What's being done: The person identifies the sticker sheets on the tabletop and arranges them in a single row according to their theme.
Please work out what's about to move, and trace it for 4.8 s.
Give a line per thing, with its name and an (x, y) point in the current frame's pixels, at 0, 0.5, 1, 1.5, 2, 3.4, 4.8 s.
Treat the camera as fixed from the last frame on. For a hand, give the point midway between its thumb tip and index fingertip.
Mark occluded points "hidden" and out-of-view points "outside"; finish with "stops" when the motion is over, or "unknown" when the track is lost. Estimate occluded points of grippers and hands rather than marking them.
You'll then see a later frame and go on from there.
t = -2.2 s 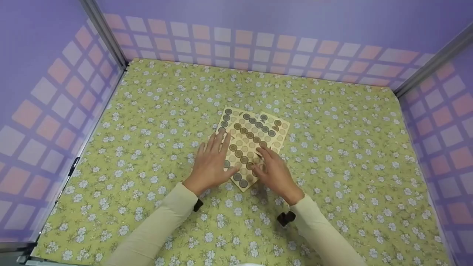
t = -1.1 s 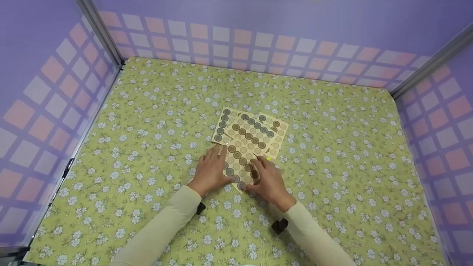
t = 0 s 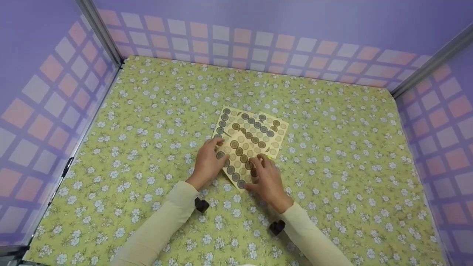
tan sheet of round stickers: (242, 163) (241, 160) (242, 156) (247, 143) (251, 131) (250, 117) (250, 114)
left hand: (225, 145) (225, 140) (225, 132) (228, 127) (232, 135) (228, 124) (229, 119)
right hand: (243, 169) (251, 157) (253, 149) (259, 141) (262, 134) (262, 129) (262, 127)

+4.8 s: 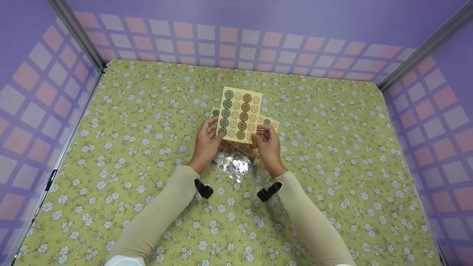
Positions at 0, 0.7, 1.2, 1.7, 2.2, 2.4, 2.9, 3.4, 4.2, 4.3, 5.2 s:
tan sheet of round stickers: (239, 115) (218, 91) (197, 78) (187, 82) (184, 84) stops
left hand: (218, 121) (202, 98) (182, 85) (173, 87) (168, 86) (165, 87) (164, 88) (171, 87) (188, 96) (189, 96) (213, 109)
right hand: (252, 127) (257, 134) (255, 134) (251, 136) (246, 136) (245, 136) (244, 139) (246, 138) (249, 135) stops

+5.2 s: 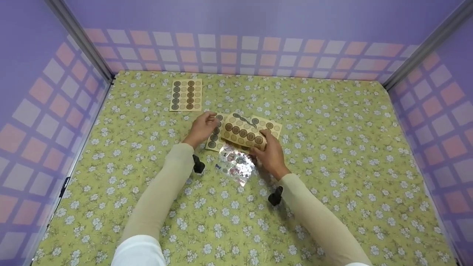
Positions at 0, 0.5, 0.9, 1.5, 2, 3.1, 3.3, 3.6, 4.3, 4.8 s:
tan sheet of round stickers: (244, 131) (244, 132) (239, 138) (235, 136) (241, 144) (243, 137) (247, 129) (250, 125) (245, 138) (242, 145)
left hand: (216, 114) (221, 112) (223, 113) (220, 114) (224, 121) (224, 129) (225, 127) (230, 129) (230, 130) (228, 125)
right hand: (253, 136) (252, 137) (249, 138) (256, 133) (257, 133) (260, 128) (261, 130) (258, 130) (253, 135) (249, 140)

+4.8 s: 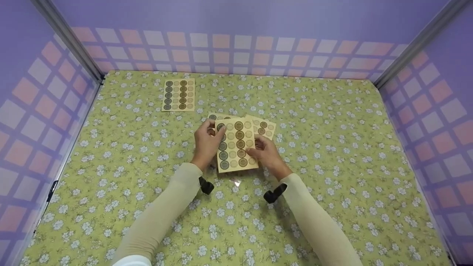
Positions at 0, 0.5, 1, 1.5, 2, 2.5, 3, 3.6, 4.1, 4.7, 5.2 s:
tan sheet of round stickers: (236, 144) (248, 130) (249, 126) (237, 111) (215, 94) stops
tan sheet of round stickers: (261, 131) (261, 131) (261, 131) (261, 131) (261, 131) (261, 131) (261, 131) (252, 117) (253, 117) (258, 126) (259, 132)
left hand: (221, 124) (228, 133) (227, 131) (216, 118) (199, 103) (197, 99) (199, 97) (204, 99) (226, 112) (241, 124) (242, 128)
right hand: (243, 139) (254, 130) (256, 127) (263, 125) (258, 135) (252, 143) (255, 141) (255, 138) (254, 138) (253, 141) (254, 144)

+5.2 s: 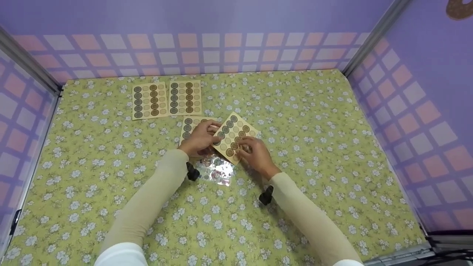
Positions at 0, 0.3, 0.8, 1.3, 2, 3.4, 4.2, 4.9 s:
tan sheet of round stickers: (235, 138) (231, 137) (223, 129) (209, 127) (203, 126) (223, 109) (224, 97) (217, 93)
left hand: (220, 129) (215, 129) (203, 126) (191, 127) (186, 131) (190, 139) (192, 147) (192, 149)
right hand: (234, 144) (239, 138) (238, 130) (217, 132) (212, 131) (234, 115) (235, 102) (229, 96)

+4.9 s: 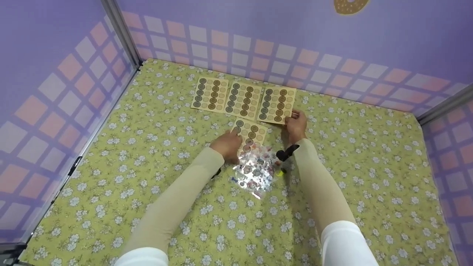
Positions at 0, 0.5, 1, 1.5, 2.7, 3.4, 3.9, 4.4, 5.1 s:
tan sheet of round stickers: (248, 138) (248, 138) (248, 138) (248, 138) (245, 148) (234, 148) (224, 149) stops
clear shiny sheet of colorful stickers: (254, 171) (254, 171) (254, 171) (254, 171) (265, 172) (263, 170) (263, 170) (260, 168) (255, 157)
left hand: (236, 152) (236, 151) (236, 148) (230, 147) (238, 142) (231, 144) (221, 145) (249, 140) (239, 136)
right hand: (286, 111) (287, 110) (285, 116) (260, 144) (269, 160) (277, 155) (275, 150) (264, 146) (265, 132)

